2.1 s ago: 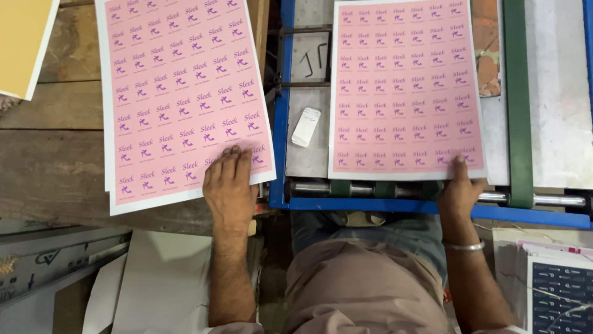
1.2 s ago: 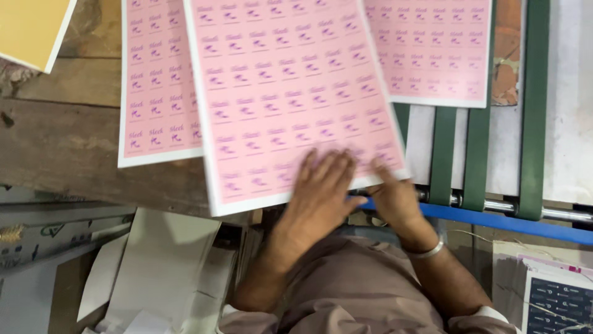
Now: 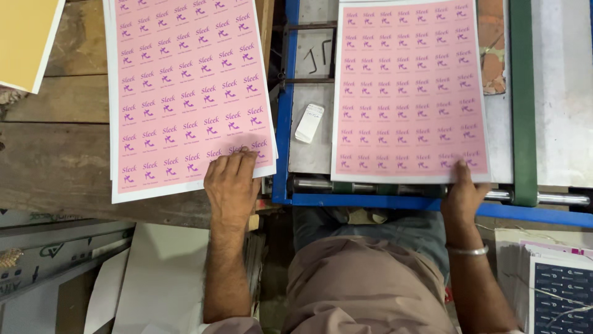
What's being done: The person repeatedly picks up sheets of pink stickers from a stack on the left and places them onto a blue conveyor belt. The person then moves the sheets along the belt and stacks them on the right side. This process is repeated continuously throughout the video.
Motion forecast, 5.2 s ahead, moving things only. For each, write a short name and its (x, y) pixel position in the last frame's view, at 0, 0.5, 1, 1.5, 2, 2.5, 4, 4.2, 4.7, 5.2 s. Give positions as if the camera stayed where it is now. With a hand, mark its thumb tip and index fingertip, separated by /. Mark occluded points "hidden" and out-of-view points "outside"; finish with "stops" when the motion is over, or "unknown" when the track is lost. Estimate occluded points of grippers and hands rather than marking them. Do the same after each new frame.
pink sticker sheet: (410, 90) (408, 46) (408, 46) (408, 46) (408, 46) hidden hidden hidden hidden hidden
pink sticker sheet: (187, 82) (185, 87) (275, 94) (429, 76) (408, 107) (408, 61) (404, 2) (404, 2) hidden hidden
pink sticker sheet: hidden hidden (189, 82) (189, 82) (189, 82) (189, 82) (411, 111) (410, 98) (407, 62) (410, 21)
pink sticker sheet: hidden hidden hidden hidden hidden hidden (187, 79) (187, 79) (191, 84) (268, 100)
left hand: (258, 163)/(253, 153) (251, 177)/(243, 153) (350, 197)/(345, 163) (250, 167)/(252, 138) (260, 175)/(253, 148) (260, 184)/(256, 157) (253, 164)/(252, 147) (255, 176)/(252, 152) (246, 177)/(243, 158) (348, 195)/(345, 163)
right hand: (462, 162)/(471, 162) (446, 160)/(444, 153) (359, 175)/(348, 157) (485, 150)/(491, 144) (460, 187)/(463, 182) (456, 139)/(455, 130) (460, 196)/(470, 187) (455, 180)/(463, 175) (445, 142)/(438, 139) (356, 177)/(345, 159)

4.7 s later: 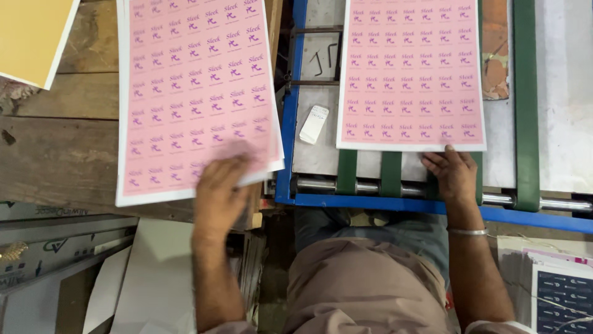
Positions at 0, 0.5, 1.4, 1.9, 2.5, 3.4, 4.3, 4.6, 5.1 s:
pink sticker sheet: (411, 65) (415, 25) (415, 25) hidden hidden hidden hidden hidden hidden
pink sticker sheet: (196, 85) (272, 101) (413, 118) (409, 79) (370, 50) (370, 50) hidden hidden hidden
pink sticker sheet: hidden (193, 83) (193, 83) (193, 83) (248, 100) (411, 113) (414, 63) (412, 36) (412, 36)
pink sticker sheet: hidden hidden hidden hidden (134, 109) (134, 109) (194, 84) (132, 64) (282, 104)
left hand: (249, 177)/(246, 159) (351, 196)/(348, 165) (266, 166)/(253, 146) (253, 169)/(256, 152) (339, 178)/(336, 149) (252, 159)/(254, 149) (252, 171)/(251, 148) (125, 144)/(127, 147) (336, 197)/(325, 163)
right hand: (449, 145)/(443, 142) (359, 179)/(348, 160) (463, 202)/(467, 194) (459, 150)/(467, 150) (373, 177)/(357, 160) (470, 198)/(476, 187) (455, 141)/(450, 135) (429, 161)/(425, 151) (382, 169)/(374, 148)

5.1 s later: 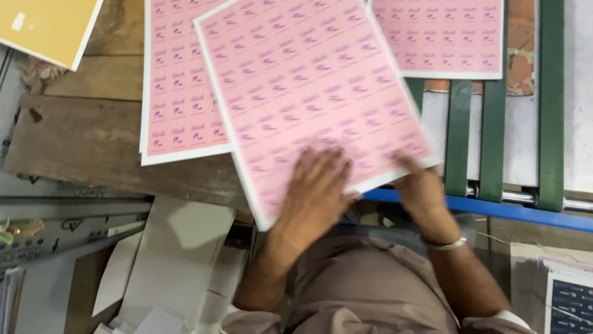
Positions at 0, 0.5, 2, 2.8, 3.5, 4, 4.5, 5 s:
pink sticker sheet: (310, 97) (449, 94) (447, 13) (447, 13) hidden hidden hidden hidden
pink sticker sheet: (181, 70) (181, 70) (308, 89) (436, 104) (430, 69) (418, 33) stops
pink sticker sheet: hidden hidden (179, 79) (179, 79) (216, 81) (290, 94) (436, 82) (432, 115)
left hand: (355, 194)/(346, 160) (276, 143)/(276, 128) (365, 198)/(358, 171) (271, 145)/(268, 126) (264, 161)/(271, 131) (378, 169)/(376, 143) (295, 126)/(284, 105) (278, 131)/(277, 121)
right hand: (400, 170)/(394, 150) (503, 173)/(512, 161) (395, 155)/(388, 147) (484, 197)/(491, 187) (479, 150)/(473, 144) (386, 158)/(379, 138) (510, 153)/(517, 134) (488, 203)/(494, 196)

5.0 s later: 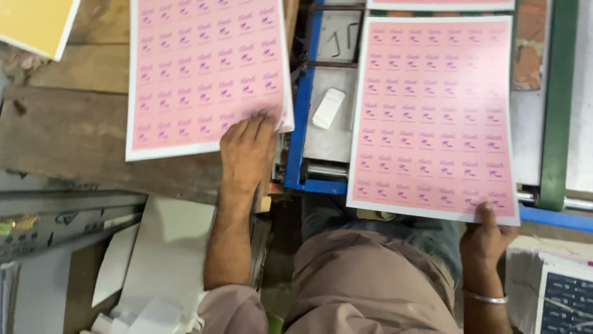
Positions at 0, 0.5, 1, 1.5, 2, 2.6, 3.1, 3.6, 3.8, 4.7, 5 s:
pink sticker sheet: (435, 116) (437, 69) (448, 30) (448, 30) (448, 30) hidden hidden hidden hidden hidden hidden
pink sticker sheet: (206, 60) (206, 60) (213, 63) (295, 86) (463, 78) (448, 63) (467, 14) (467, 14) (467, 14) hidden hidden
pink sticker sheet: hidden hidden hidden (213, 57) (213, 57) (213, 57) (214, 57) (311, 65) (368, 62) (439, 80) (444, 56)
pink sticker sheet: hidden hidden hidden hidden hidden hidden hidden (199, 52) (199, 52) (199, 52) (220, 50)
left hand: (272, 129)/(272, 119) (281, 153)/(279, 134) (265, 160)/(266, 131) (363, 192)/(361, 158) (269, 139)/(269, 120) (275, 157)/(275, 132) (253, 136)/(257, 127) (370, 192)/(365, 155) (328, 169)/(317, 139) (267, 152)/(270, 132) (266, 155)/(270, 132)
right hand: (485, 203)/(491, 196) (481, 140)/(487, 141) (458, 152)/(453, 145) (373, 171)/(365, 154) (502, 163)/(517, 153) (487, 150)/(505, 148) (464, 143)/(460, 136) (377, 156)/(376, 145) (446, 139)/(453, 123) (476, 159)/(481, 156) (472, 137)/(468, 133)

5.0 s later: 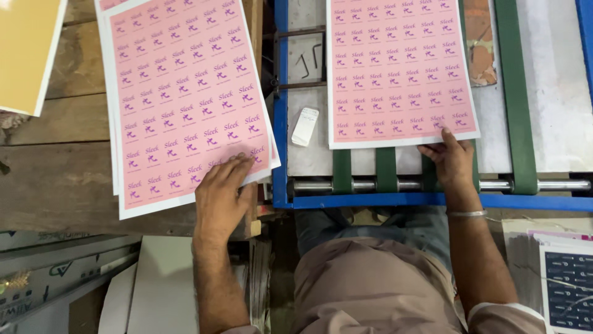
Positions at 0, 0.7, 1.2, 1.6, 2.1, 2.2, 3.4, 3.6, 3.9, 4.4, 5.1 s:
pink sticker sheet: (399, 63) outside outside outside outside hidden hidden hidden hidden hidden hidden
pink sticker sheet: (183, 97) (298, 93) (410, 112) (407, 113) (398, 66) (396, 55) (376, 18) (376, 18) hidden hidden hidden
pink sticker sheet: hidden (172, 100) (172, 100) (172, 100) (188, 93) (164, 83) (155, 111) (252, 94) (378, 65) (403, 54) (401, 25)
pink sticker sheet: hidden hidden hidden hidden hidden hidden (217, 128) (217, 128) (217, 128) (186, 107) (187, 92)
left hand: (249, 181)/(249, 160) (379, 239)/(377, 220) (431, 333)/(437, 310) (428, 327)/(435, 300) (316, 191)/(305, 173) (294, 174)/(282, 156) (180, 150)/(182, 147) (330, 180)/(323, 151) (293, 204)/(272, 176) (252, 180)/(249, 170) (238, 158)/(236, 143)
right hand: (446, 130)/(442, 126) (382, 165)/(379, 151) (458, 183)/(459, 174) (453, 187)/(448, 186) (449, 122)/(456, 129) (447, 119)/(451, 115) (373, 155)/(365, 145) (353, 165)/(344, 156) (435, 127)/(451, 117) (452, 113)/(469, 114) (411, 121)/(405, 113)

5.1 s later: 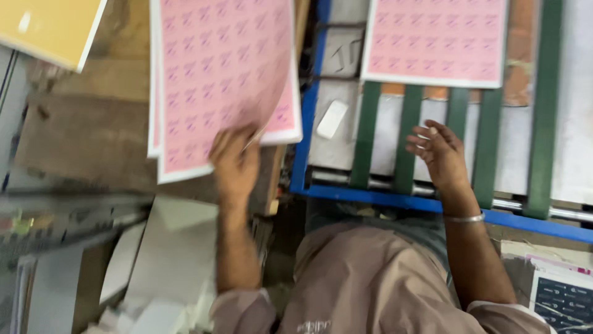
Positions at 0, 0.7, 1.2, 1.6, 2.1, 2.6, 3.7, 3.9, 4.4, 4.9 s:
pink sticker sheet: (224, 70) (422, 68) (424, 94) (427, 50) (481, 25) (481, 25) hidden hidden hidden hidden
pink sticker sheet: hidden (216, 78) (216, 78) (216, 78) (236, 81) (402, 69) (427, 50) (406, 47) stops
pink sticker sheet: hidden hidden hidden hidden (168, 88) (168, 88) (219, 78) (201, 80) (324, 69) (430, 86)
left hand: (258, 144)/(259, 129) (279, 136)/(268, 119) (286, 146)/(280, 133) (289, 159)/(284, 141) (276, 148)/(280, 128) (299, 158)/(289, 133) (280, 164)/(277, 141) (235, 145)/(232, 129) (364, 181)/(357, 146) (269, 151)/(273, 136)
right hand: (431, 130)/(425, 121) (484, 126)/(499, 112) (469, 169)/(484, 170) (469, 100)/(478, 100) (408, 149)/(400, 135) (467, 128)/(478, 119) (462, 126)/(457, 124) (442, 140)/(440, 134) (404, 138)/(407, 120) (477, 159)/(490, 152)

